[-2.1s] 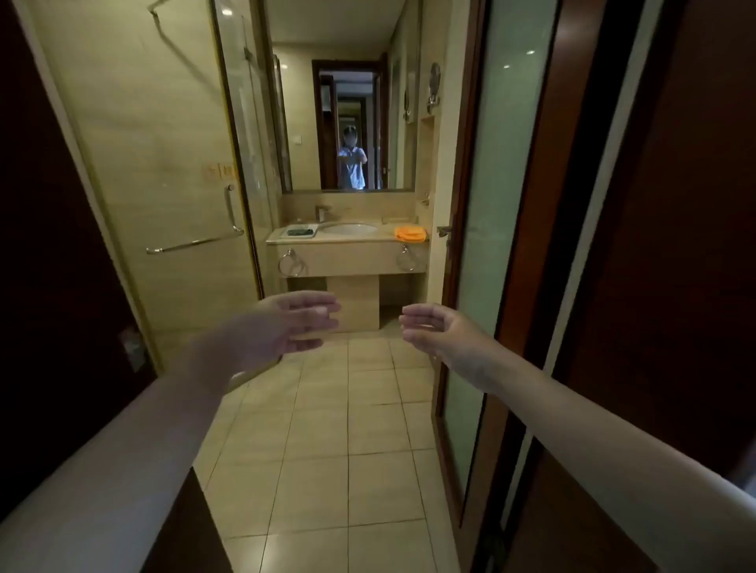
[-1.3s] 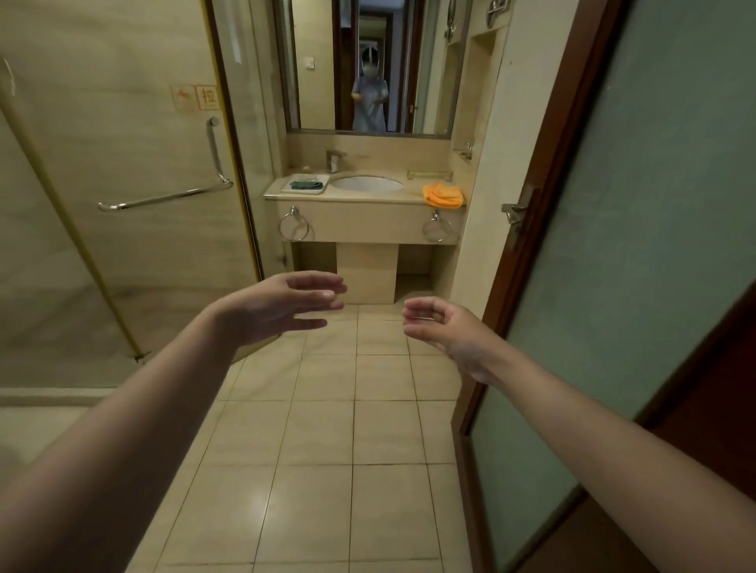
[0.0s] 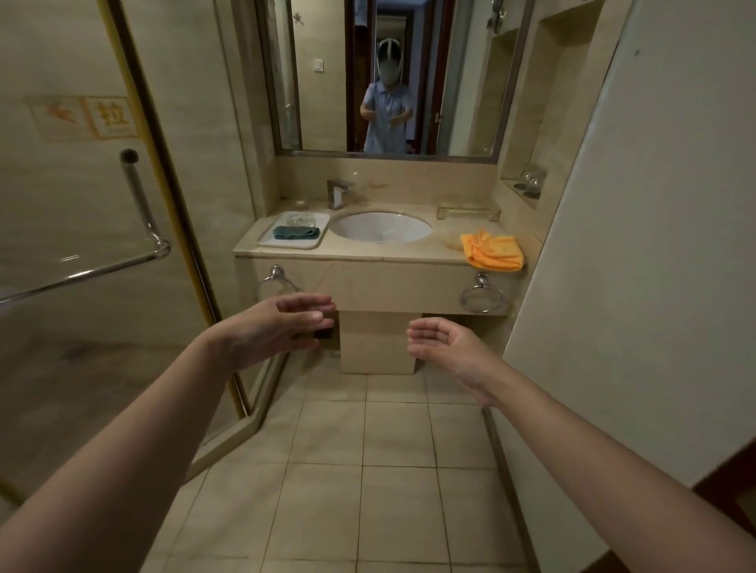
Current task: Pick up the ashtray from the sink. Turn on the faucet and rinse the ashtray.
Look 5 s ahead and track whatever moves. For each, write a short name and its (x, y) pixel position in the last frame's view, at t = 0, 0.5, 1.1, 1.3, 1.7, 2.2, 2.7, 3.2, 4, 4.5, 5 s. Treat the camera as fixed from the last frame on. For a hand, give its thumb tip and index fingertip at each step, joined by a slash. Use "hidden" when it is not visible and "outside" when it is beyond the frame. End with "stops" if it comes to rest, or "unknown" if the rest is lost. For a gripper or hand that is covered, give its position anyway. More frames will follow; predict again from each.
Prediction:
clear glass ashtray: (300, 221) (300, 221) (300, 221) (300, 221) (300, 221) (300, 221) (300, 221) (300, 222) (302, 223) (313, 211) (333, 207)
left hand: (322, 322)/(332, 300) (347, 247)/(352, 238) (320, 207)/(325, 205) (311, 213)/(316, 209) (301, 202)/(303, 200) (291, 199)/(293, 202) (283, 210)/(280, 214) (287, 219)/(290, 221) (291, 220)/(293, 223) (302, 211)/(305, 209) (324, 207)/(328, 208)
right hand: (403, 355)/(406, 330) (398, 259)/(398, 251) (357, 220)/(360, 212) (347, 217)/(349, 209) (330, 204)/(330, 198) (316, 203)/(316, 200) (315, 209)/(313, 210) (310, 219)/(310, 220) (314, 222)/(312, 224) (326, 212)/(323, 213) (345, 212)/(343, 205)

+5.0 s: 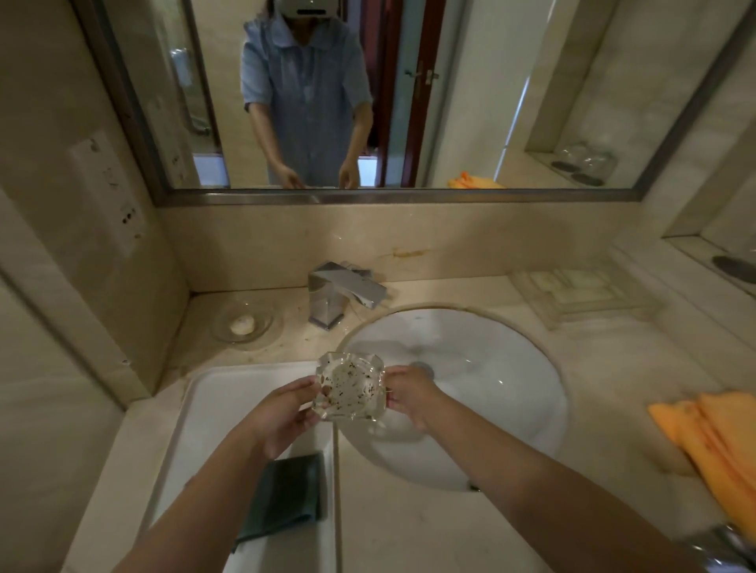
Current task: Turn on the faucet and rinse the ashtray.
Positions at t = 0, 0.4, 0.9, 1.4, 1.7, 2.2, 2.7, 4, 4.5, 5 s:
clear glass ashtray: (350, 386) (400, 378) (422, 358) (395, 362) (386, 361) (390, 351) (384, 346) (391, 343) stops
left hand: (322, 386)/(335, 382) (377, 379)/(383, 369) (403, 360)/(405, 347) (377, 371)/(377, 357) (367, 371)/(368, 358) (374, 359)/(375, 350) (367, 354)/(369, 345) (373, 350)/(375, 341) stops
right hand: (384, 390)/(380, 382) (436, 384)/(423, 379) (448, 355)/(434, 353) (411, 346)/(402, 350) (397, 324)/(390, 332) (363, 276)/(353, 276) (359, 276)/(351, 273) (358, 276)/(349, 277) (358, 275)/(350, 278) (383, 305)/(382, 299)

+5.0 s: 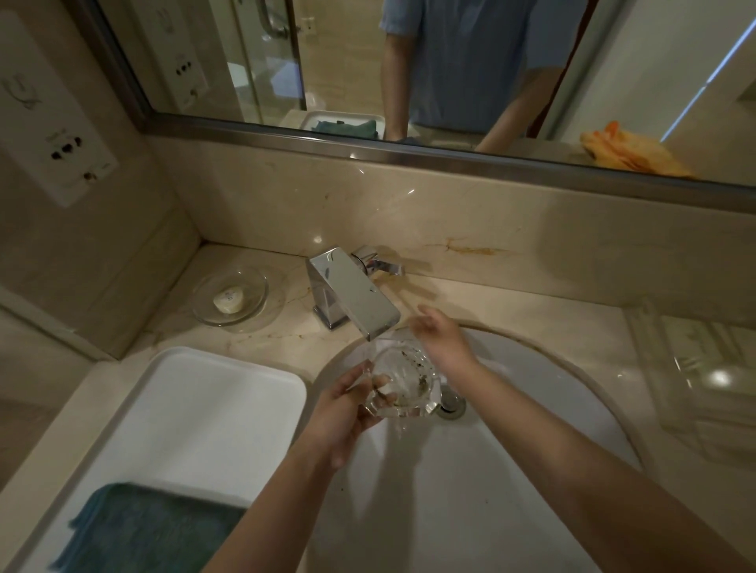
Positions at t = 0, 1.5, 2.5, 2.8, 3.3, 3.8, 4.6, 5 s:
left hand: (374, 380)/(378, 361) (370, 384)/(383, 367) (370, 386)/(380, 363) (372, 390)/(387, 367) (380, 383)/(384, 367) (382, 372)/(390, 380) (390, 390)/(405, 360) (378, 389)/(391, 348)
right hand: (408, 318)/(415, 304) (393, 362)/(411, 336) (395, 371)/(418, 326) (382, 376)/(400, 363) (393, 374)/(390, 353) (385, 370)/(395, 371) (399, 355)/(400, 337) (398, 356)/(399, 340)

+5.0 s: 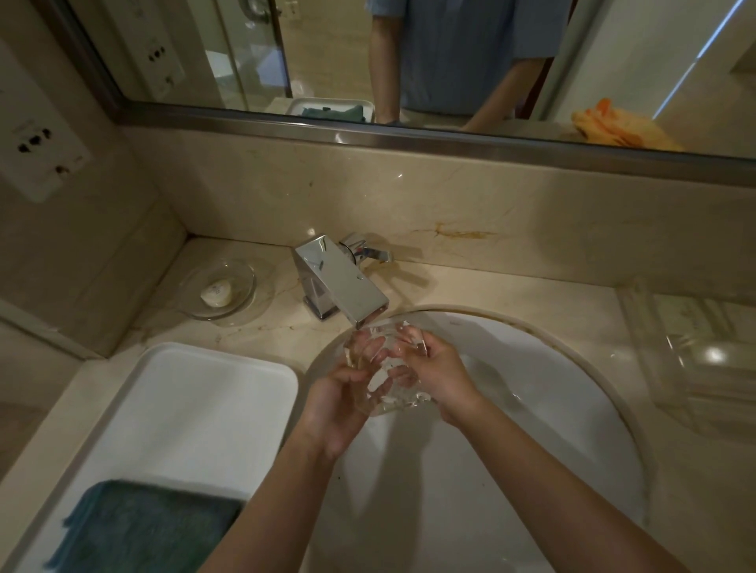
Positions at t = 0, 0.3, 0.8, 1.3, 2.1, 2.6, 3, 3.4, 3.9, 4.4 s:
clear glass ashtray: (387, 366) (382, 359) (381, 355) (385, 363) (389, 369) (382, 364) (391, 366) (398, 371) (390, 373) (400, 380)
left hand: (369, 377)/(382, 336) (380, 360)/(386, 324) (367, 357)/(364, 320) (374, 369)/(374, 330) (373, 337)/(370, 339) (406, 394)/(406, 349) (430, 391)/(399, 337) (421, 441)/(429, 402) (383, 373)/(369, 326) (385, 335)/(407, 346)
right hand: (389, 344)/(390, 328) (369, 379)/(393, 341) (383, 380)/(372, 363) (431, 343)/(417, 347) (388, 357)/(384, 334) (397, 335)/(381, 341) (407, 337)/(386, 344) (409, 340)/(394, 345) (390, 356)/(376, 364) (402, 363)/(413, 331)

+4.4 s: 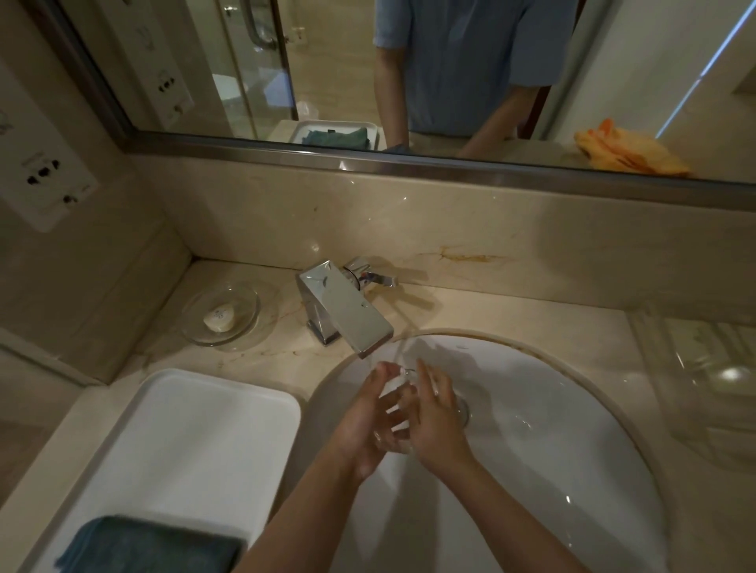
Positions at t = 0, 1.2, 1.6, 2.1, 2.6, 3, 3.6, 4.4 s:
clear glass ashtray: (405, 409) (386, 403) (386, 402) (392, 410) (390, 395) (393, 401) (384, 390) (398, 392)
left hand: (390, 363)/(413, 373) (360, 365)/(398, 372) (359, 364)/(394, 370) (367, 368)/(398, 369) (376, 354)/(395, 351) (392, 384)/(401, 361) (374, 371)/(385, 360) (408, 395)/(397, 355)
right hand: (407, 390)/(418, 357) (361, 416)/(351, 393) (365, 423)/(354, 411) (382, 367)/(381, 370) (388, 372)/(385, 377) (389, 376)/(387, 388) (375, 421)/(382, 378) (403, 349)/(374, 365)

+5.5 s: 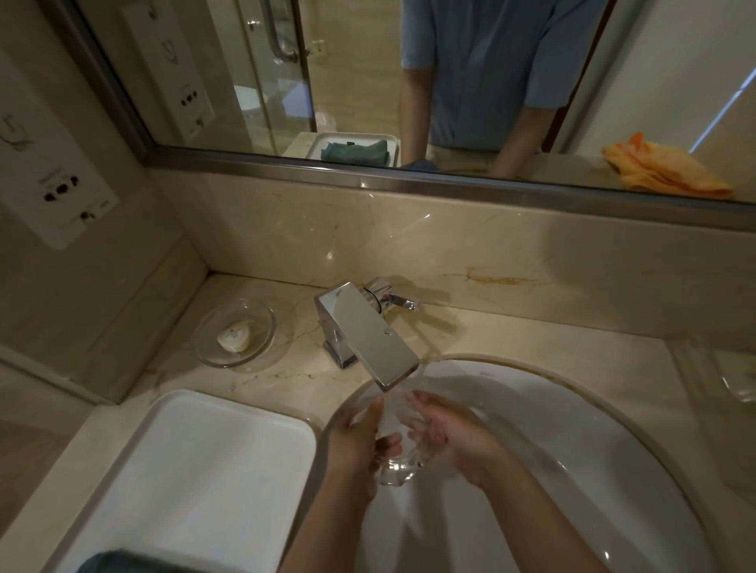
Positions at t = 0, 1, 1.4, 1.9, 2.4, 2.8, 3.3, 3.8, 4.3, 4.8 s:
clear glass ashtray: (396, 439) (410, 437) (412, 446) (413, 456) (413, 453) (406, 457) (391, 437) (398, 448) (406, 442) (425, 445)
left hand: (383, 399)/(386, 407) (387, 391)/(391, 401) (388, 392)/(398, 408) (383, 408)/(386, 412) (413, 425)/(399, 397) (374, 399)/(405, 425) (379, 393)/(421, 412) (386, 403)/(427, 419) (397, 415)/(429, 403) (418, 431)/(434, 415)
right hand: (412, 399)/(399, 398) (406, 294)/(395, 283) (405, 364)/(416, 351) (406, 407)/(381, 414) (414, 405)/(381, 417) (403, 405)/(387, 413) (374, 466)/(375, 416) (388, 440)/(381, 411) (413, 437)/(427, 402) (426, 432)/(401, 426)

